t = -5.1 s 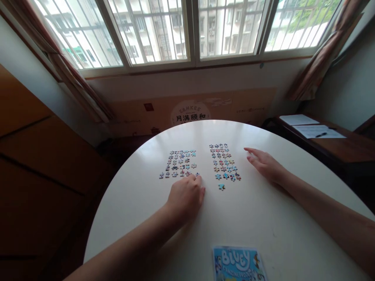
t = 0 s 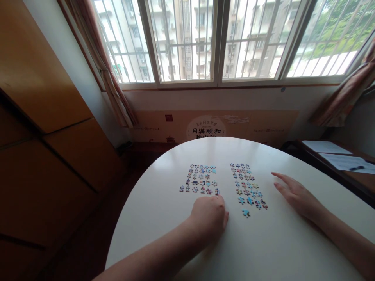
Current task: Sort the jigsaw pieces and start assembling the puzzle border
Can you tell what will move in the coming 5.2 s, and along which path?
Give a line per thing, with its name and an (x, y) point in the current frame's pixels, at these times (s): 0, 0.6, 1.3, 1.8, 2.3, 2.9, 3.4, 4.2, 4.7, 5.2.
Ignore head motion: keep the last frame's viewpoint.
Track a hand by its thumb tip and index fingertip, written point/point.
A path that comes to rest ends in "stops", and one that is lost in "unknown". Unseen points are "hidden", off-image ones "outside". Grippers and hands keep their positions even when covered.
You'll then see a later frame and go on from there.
dark blue and white jigsaw piece: (217, 191) (217, 191) (217, 191) (217, 191) (217, 191) (217, 191) (221, 189) (228, 207) (227, 208) (225, 210)
left hand: (226, 213)/(220, 207) (226, 213)/(220, 202) (226, 212)/(220, 197) (226, 213)/(220, 197) (227, 211)/(221, 203) (230, 209)/(222, 200) (227, 206)/(220, 193) (229, 211)/(225, 208) (223, 209)/(225, 209) (215, 205)/(225, 203)

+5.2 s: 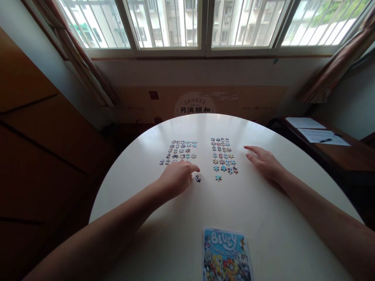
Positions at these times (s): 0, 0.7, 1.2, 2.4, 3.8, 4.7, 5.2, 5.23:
dark blue and white jigsaw piece: (198, 179) (199, 177) (196, 172) hidden hidden (191, 164) stops
left hand: (189, 175)/(199, 173) (196, 180)/(196, 180) (193, 174)/(193, 176) (190, 167)/(191, 171) (194, 172)/(194, 180) (198, 184)/(197, 188) stops

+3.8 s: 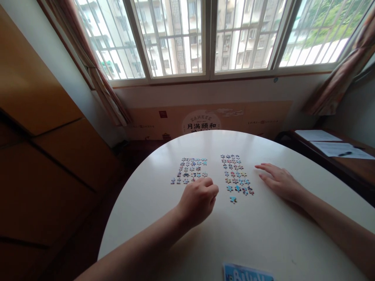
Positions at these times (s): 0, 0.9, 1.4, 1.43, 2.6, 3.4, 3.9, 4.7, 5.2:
light blue edge jigsaw piece: (204, 160) (204, 160) (204, 160) (204, 160) (204, 160) (208, 159) (209, 153) (229, 198) (229, 197)
left hand: (209, 192)/(209, 201) (214, 206)/(214, 210) (214, 207)/(212, 211) (214, 207)/(212, 211) (201, 158)/(195, 163) (205, 161)/(205, 158) (206, 154)/(205, 153) (223, 197)/(230, 198) (224, 196)/(229, 198)
right hand: (260, 174)/(255, 169) (260, 175)/(255, 170) (260, 175)/(256, 170) (260, 175)/(255, 170) (259, 172)/(254, 168) (261, 171)/(256, 168) (261, 170)/(256, 167) (240, 201)/(236, 202) (239, 202)/(235, 205)

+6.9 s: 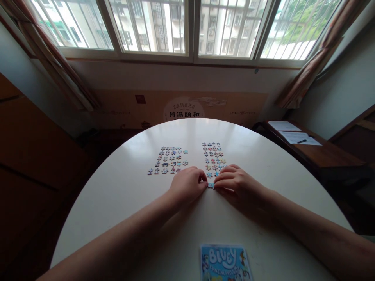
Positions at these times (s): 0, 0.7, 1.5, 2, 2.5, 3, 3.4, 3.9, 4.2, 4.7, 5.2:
light blue patterned jigsaw piece: (179, 151) (179, 151) (179, 151) (179, 151) (179, 151) (179, 151) (179, 151) (179, 151) (179, 152) (178, 150) (198, 142)
left hand: (205, 184)/(206, 185) (204, 184)/(205, 186) (204, 185)/(206, 186) (204, 186)/(205, 187) (183, 146)/(184, 149) (175, 146)/(178, 147) (177, 150)/(179, 151) (177, 152)/(180, 152) (176, 152)/(180, 152) (176, 151)/(178, 152) (198, 144)/(196, 143)
right hand: (218, 188)/(215, 192) (219, 189)/(213, 189) (219, 190)/(213, 189) (219, 189)/(213, 189) (217, 189)/(213, 191) (217, 190)/(213, 188) (223, 178)/(215, 175) (224, 178)/(214, 173) (222, 178)/(212, 169) (222, 177)/(211, 170) (219, 183)/(213, 183)

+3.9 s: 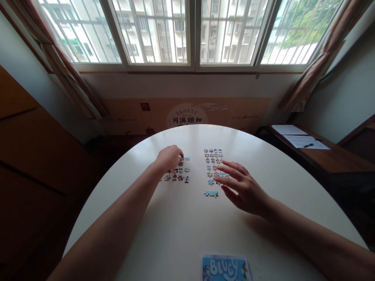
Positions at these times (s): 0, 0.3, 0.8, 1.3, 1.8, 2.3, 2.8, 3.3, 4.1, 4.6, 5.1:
light blue patterned jigsaw piece: (182, 159) (181, 158) (180, 157) (199, 151) (206, 194) (206, 194) (206, 194) (204, 194) (210, 193) stops
left hand: (179, 158)/(182, 158) (178, 158)/(182, 158) (178, 158)/(180, 159) (199, 152)/(197, 151) (204, 191)/(208, 191) (201, 193)/(205, 193) (203, 191)/(206, 190) (202, 185)/(204, 188) (196, 193)/(212, 198) (201, 197)/(211, 199) (202, 199)/(211, 199)
right hand: (225, 186)/(215, 181) (223, 186)/(212, 176) (224, 184)/(212, 177) (221, 191)/(214, 191) (219, 201)/(213, 197) (221, 200)/(214, 198) (220, 200)/(213, 198) (220, 197)/(213, 196) (225, 195)/(218, 197) (224, 196)/(218, 198) (245, 169)/(237, 168)

